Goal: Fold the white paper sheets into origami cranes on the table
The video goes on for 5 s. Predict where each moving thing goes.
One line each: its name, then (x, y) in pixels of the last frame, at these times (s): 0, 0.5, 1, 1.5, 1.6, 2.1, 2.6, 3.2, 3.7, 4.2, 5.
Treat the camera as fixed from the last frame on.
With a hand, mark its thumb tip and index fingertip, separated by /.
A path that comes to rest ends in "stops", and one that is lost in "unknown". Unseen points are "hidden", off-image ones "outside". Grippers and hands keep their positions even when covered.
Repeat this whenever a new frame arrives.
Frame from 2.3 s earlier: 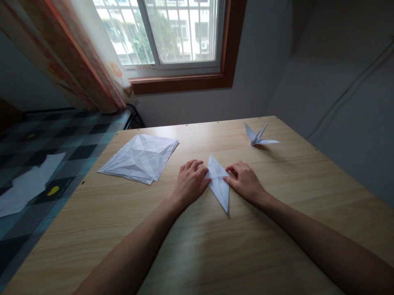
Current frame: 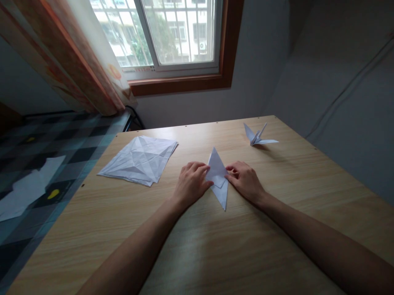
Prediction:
white origami paper crane: (217, 176) (217, 180) (220, 176) (221, 176) (220, 176) (219, 177) (219, 177) (222, 178) (223, 180) (225, 183) (221, 180)
left hand: (210, 181)/(210, 169) (209, 184)/(212, 186) (208, 185)/(216, 174) (211, 187)/(219, 179) (214, 189)/(220, 184) (215, 183)/(212, 187) (215, 185)/(221, 182) (220, 193)/(223, 185) (219, 191)/(221, 185) (220, 189)/(221, 188) (217, 182)/(218, 167)
right hand: (227, 175)/(225, 173) (230, 185)/(222, 182) (221, 198)/(220, 196) (226, 189)/(225, 190) (224, 189)/(224, 190) (224, 181)/(222, 184) (225, 182)/(222, 184) (227, 173)/(223, 168) (230, 178)/(224, 180) (228, 179)/(224, 172) (222, 183)/(224, 185)

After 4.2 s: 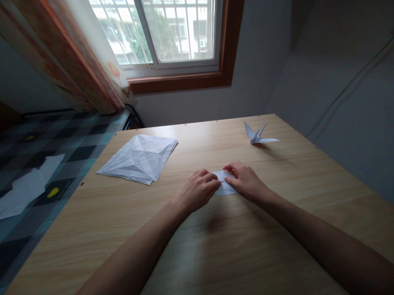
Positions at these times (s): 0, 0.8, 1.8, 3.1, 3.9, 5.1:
white origami paper crane: (224, 182) (221, 178) (218, 183) (222, 181) (222, 184) (217, 176)
left hand: (220, 187)/(221, 187) (217, 181)/(218, 166) (217, 192)/(212, 193) (218, 193)/(221, 188) (215, 185)/(214, 186) (218, 176)/(206, 172)
right hand: (227, 178)/(223, 171) (221, 182)/(224, 184) (222, 191)/(223, 193) (225, 178)/(220, 170) (224, 181)/(219, 172) (218, 172)/(221, 173)

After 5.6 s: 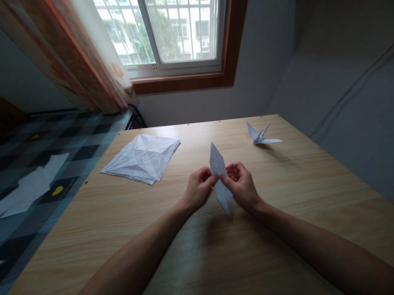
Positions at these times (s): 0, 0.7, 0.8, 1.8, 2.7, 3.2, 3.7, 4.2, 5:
white origami paper crane: (220, 178) (214, 169) (212, 167) (218, 176) (217, 172) (219, 180) (217, 184) (221, 179) (220, 179)
right hand: (220, 175)/(227, 171) (218, 184)/(217, 175) (217, 185)/(215, 175) (217, 182)/(226, 171) (220, 180)/(219, 175) (223, 173)/(230, 171) (220, 178)/(222, 174) (228, 173)/(225, 172) (221, 176)/(225, 166)

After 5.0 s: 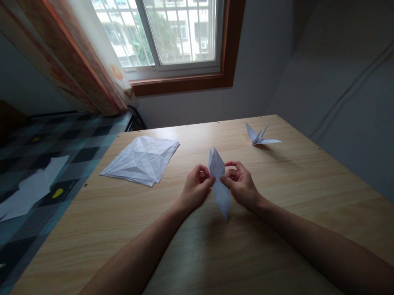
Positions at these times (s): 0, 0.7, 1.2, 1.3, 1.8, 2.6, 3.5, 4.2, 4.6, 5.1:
white origami paper crane: (219, 180) (213, 173) (212, 172) (213, 175) (215, 167) (213, 178) (217, 172) (217, 167) (219, 170) (218, 176)
left hand: (217, 178)/(208, 177) (218, 179)/(218, 168) (210, 175)/(211, 170) (210, 174)/(210, 167) (209, 178)/(212, 173) (213, 173)/(208, 166) (210, 169)/(204, 171) (219, 179)/(214, 178) (217, 179)/(209, 170) (219, 177)/(217, 180)
right hand: (220, 178)/(224, 167) (219, 183)/(214, 173) (225, 176)/(216, 173) (224, 177)/(216, 173) (219, 179)/(219, 179) (216, 181)/(219, 183) (218, 179)/(223, 180) (215, 189)/(222, 181) (217, 180)/(226, 173) (225, 179)/(227, 172)

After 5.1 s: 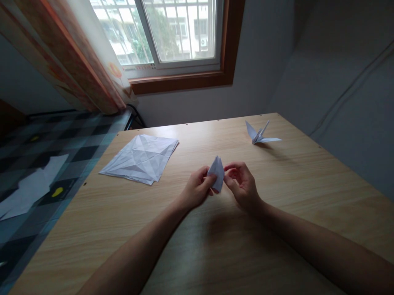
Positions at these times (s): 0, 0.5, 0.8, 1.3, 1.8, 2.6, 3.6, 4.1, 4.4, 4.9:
white origami paper crane: (217, 175) (220, 180) (220, 180) (219, 179) (217, 178) (218, 176) (219, 171) (220, 163) (222, 170) (222, 171)
left hand: (218, 175)/(216, 179) (222, 180)/(217, 185) (221, 180)/(217, 185) (221, 182)/(217, 184) (218, 178)/(216, 178) (223, 186)/(218, 189) (204, 167)/(204, 177) (196, 161)/(194, 169) (209, 171)/(200, 168) (211, 172)/(207, 170)
right hand: (224, 177)/(226, 171) (227, 178)/(228, 165) (226, 176)/(231, 171) (224, 173)/(229, 170) (222, 171)/(226, 174) (218, 189)/(223, 183) (234, 163)/(236, 171) (244, 156)/(249, 161) (239, 158)/(245, 160) (236, 164)/(240, 159)

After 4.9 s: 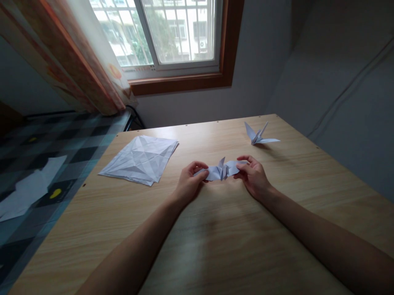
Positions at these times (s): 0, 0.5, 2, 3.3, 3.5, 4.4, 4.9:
white origami paper crane: (222, 171) (220, 167) (262, 140) (267, 143) stops
creased white paper sheet: (142, 157) (142, 157) (142, 156) (219, 159) (215, 170) (220, 183) (214, 187)
left hand: (211, 173)/(207, 170) (205, 169)/(199, 165) (172, 164)/(157, 158) (193, 164)/(190, 170) (182, 166)/(179, 158) (211, 195)/(209, 177) (214, 204)/(213, 176)
right hand: (235, 165)/(240, 160) (237, 164)/(240, 158) (256, 150)/(268, 142) (246, 156)/(250, 141) (240, 165)/(243, 147) (233, 172)/(228, 164) (217, 209)/(215, 176)

